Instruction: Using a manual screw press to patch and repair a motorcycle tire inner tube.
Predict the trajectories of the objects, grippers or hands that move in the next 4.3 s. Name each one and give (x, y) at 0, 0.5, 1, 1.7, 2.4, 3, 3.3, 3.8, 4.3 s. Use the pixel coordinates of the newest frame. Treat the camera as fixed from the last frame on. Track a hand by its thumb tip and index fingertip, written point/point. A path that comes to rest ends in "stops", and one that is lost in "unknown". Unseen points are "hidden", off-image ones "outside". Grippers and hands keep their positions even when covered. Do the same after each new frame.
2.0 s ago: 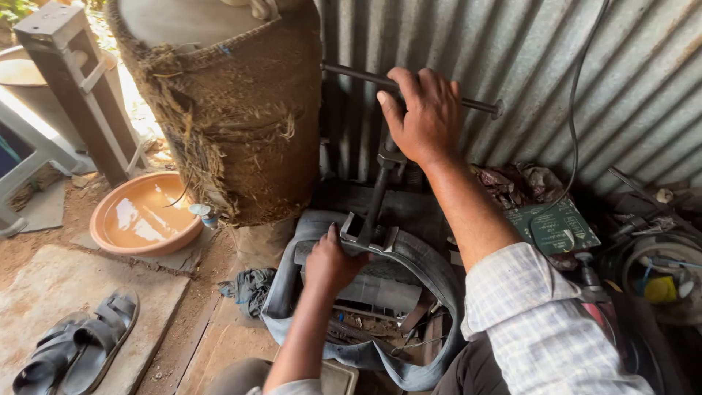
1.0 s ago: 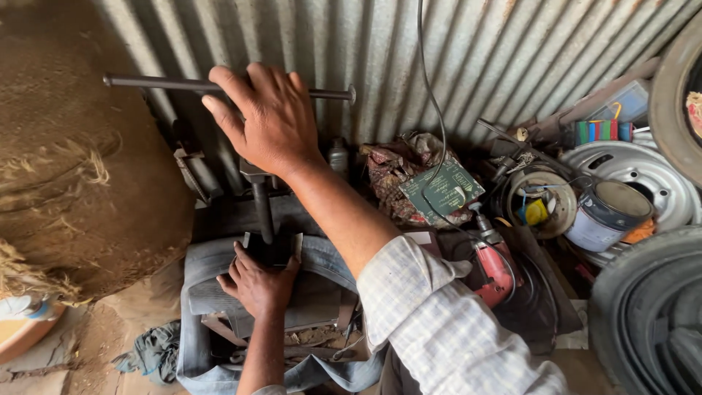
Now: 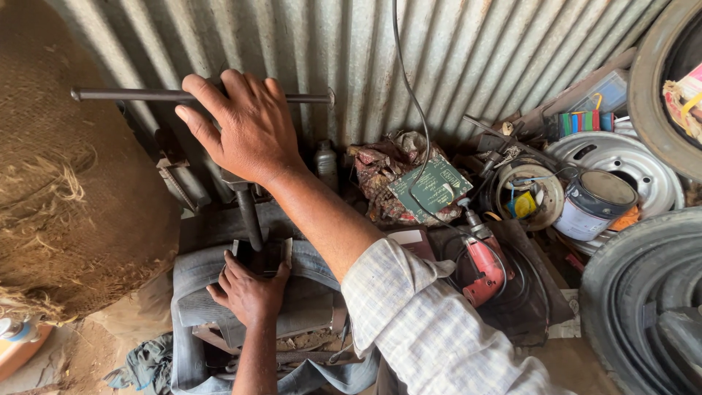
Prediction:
green printed card with white back: (430, 189) (430, 189) (430, 189) (430, 189) (424, 183) (457, 177) (454, 167) (436, 164) (416, 174)
right hand: (181, 111)/(189, 81) (185, 110)/(192, 83) (195, 145)/(199, 91) (411, 220)/(406, 219) (413, 219)/(411, 215) (420, 198)/(416, 205) (419, 203)/(417, 205) (418, 197)/(410, 200) (407, 211)/(406, 208)

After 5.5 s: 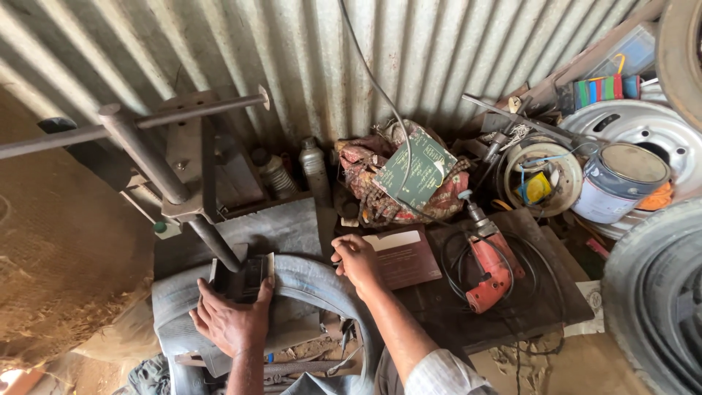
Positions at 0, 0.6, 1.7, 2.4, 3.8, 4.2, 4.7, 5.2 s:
left hand: (270, 284)/(197, 281) (273, 284)/(204, 287) (273, 284)/(208, 286) (246, 370)/(216, 331) (265, 386)/(252, 358) (267, 382)/(249, 354) (268, 381)/(251, 355) (274, 382)/(257, 358)
right hand: (335, 243)/(332, 245) (327, 249)/(326, 252) (322, 252)/(326, 251) (334, 269)/(340, 254) (275, 293)/(286, 243) stops

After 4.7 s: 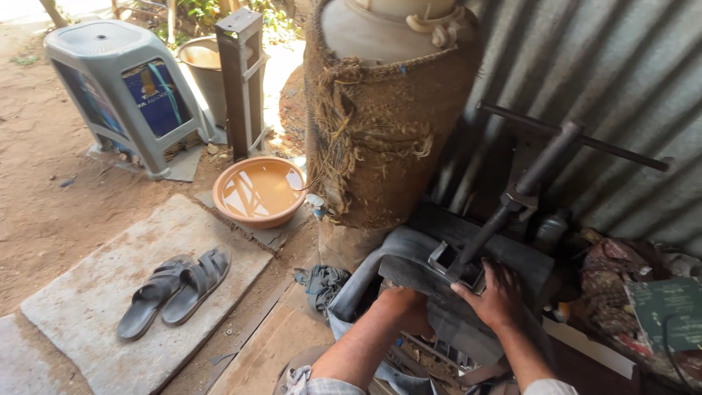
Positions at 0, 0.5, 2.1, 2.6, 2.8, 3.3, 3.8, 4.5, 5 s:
left hand: (429, 343)/(417, 314) (432, 347)/(420, 320) (462, 284)/(438, 256) (468, 275)/(436, 234) (467, 268)/(439, 231) (477, 280)/(426, 233) (464, 286)/(423, 238) (454, 285)/(399, 231) (405, 251)/(378, 231)

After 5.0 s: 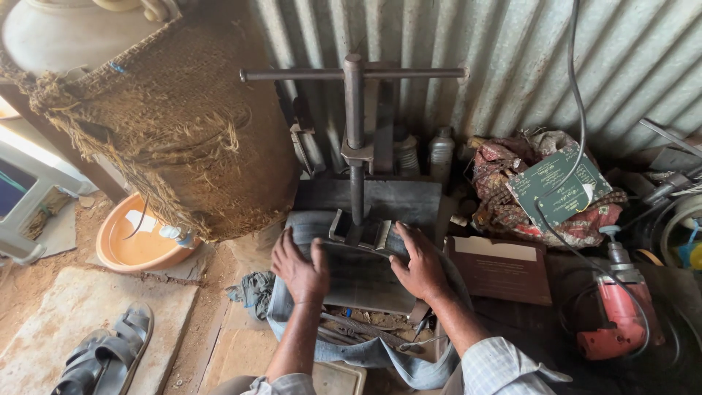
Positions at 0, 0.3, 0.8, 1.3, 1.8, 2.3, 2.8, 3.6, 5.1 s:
left hand: (315, 239)/(284, 228) (372, 238)/(314, 219) (386, 233)/(332, 210) (383, 233)/(329, 211) (385, 232)/(329, 210) (383, 237)/(326, 211) (347, 286)/(323, 236) (341, 278)/(324, 263) (392, 243)/(330, 215)
right hand: (394, 257)/(400, 221) (392, 257)/(399, 221) (393, 258)/(399, 221) (393, 256)/(399, 221) (394, 256)/(398, 222) (396, 256)/(399, 223) (396, 255)/(398, 225) (288, 116)/(282, 61) (250, 98)/(281, 108)

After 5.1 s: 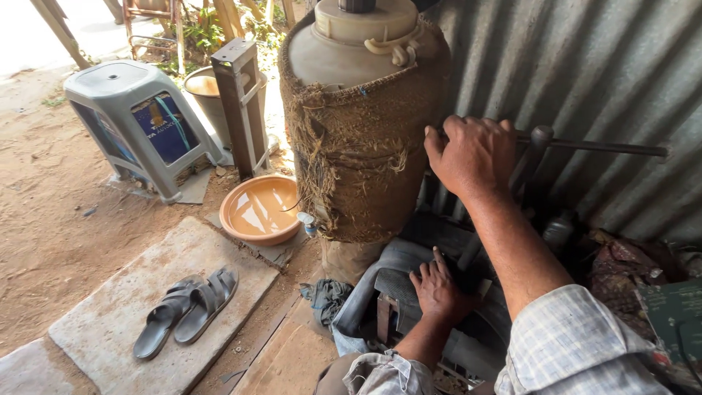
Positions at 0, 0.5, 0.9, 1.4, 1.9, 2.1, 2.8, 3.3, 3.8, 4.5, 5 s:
left hand: (485, 295)/(431, 247) (486, 288)/(429, 245) (484, 291)/(430, 247) (478, 301)/(428, 263) stops

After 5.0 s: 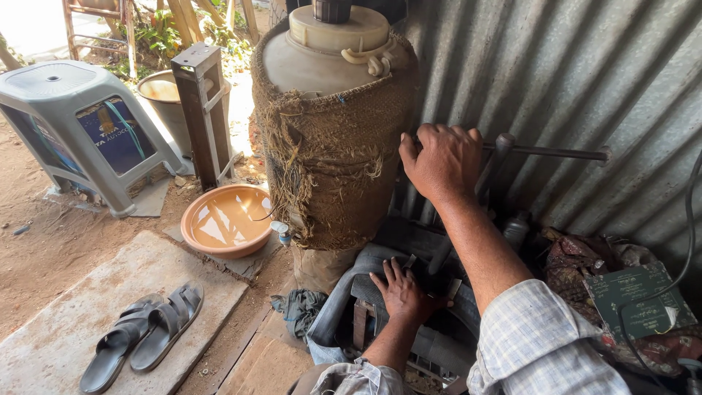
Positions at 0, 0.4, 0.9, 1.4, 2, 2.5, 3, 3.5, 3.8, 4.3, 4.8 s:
left hand: (451, 304)/(404, 268) (451, 304)/(404, 269) (452, 305)/(403, 270) (435, 313)/(395, 256) (404, 300)/(381, 257) (415, 309)/(393, 259) (416, 309)/(396, 262) (431, 314)/(405, 264) (436, 314)/(405, 262) (437, 306)/(403, 257) (436, 302)/(399, 253)
right hand: (407, 134)/(424, 150) (406, 135)/(425, 151) (406, 135)/(425, 151) (408, 138)/(426, 151) (426, 163)/(430, 126) (581, 131)/(572, 105) (531, 169)/(533, 140) (524, 154)/(540, 166) (524, 151)/(541, 170) (523, 155)/(538, 178) (524, 150)/(539, 167)

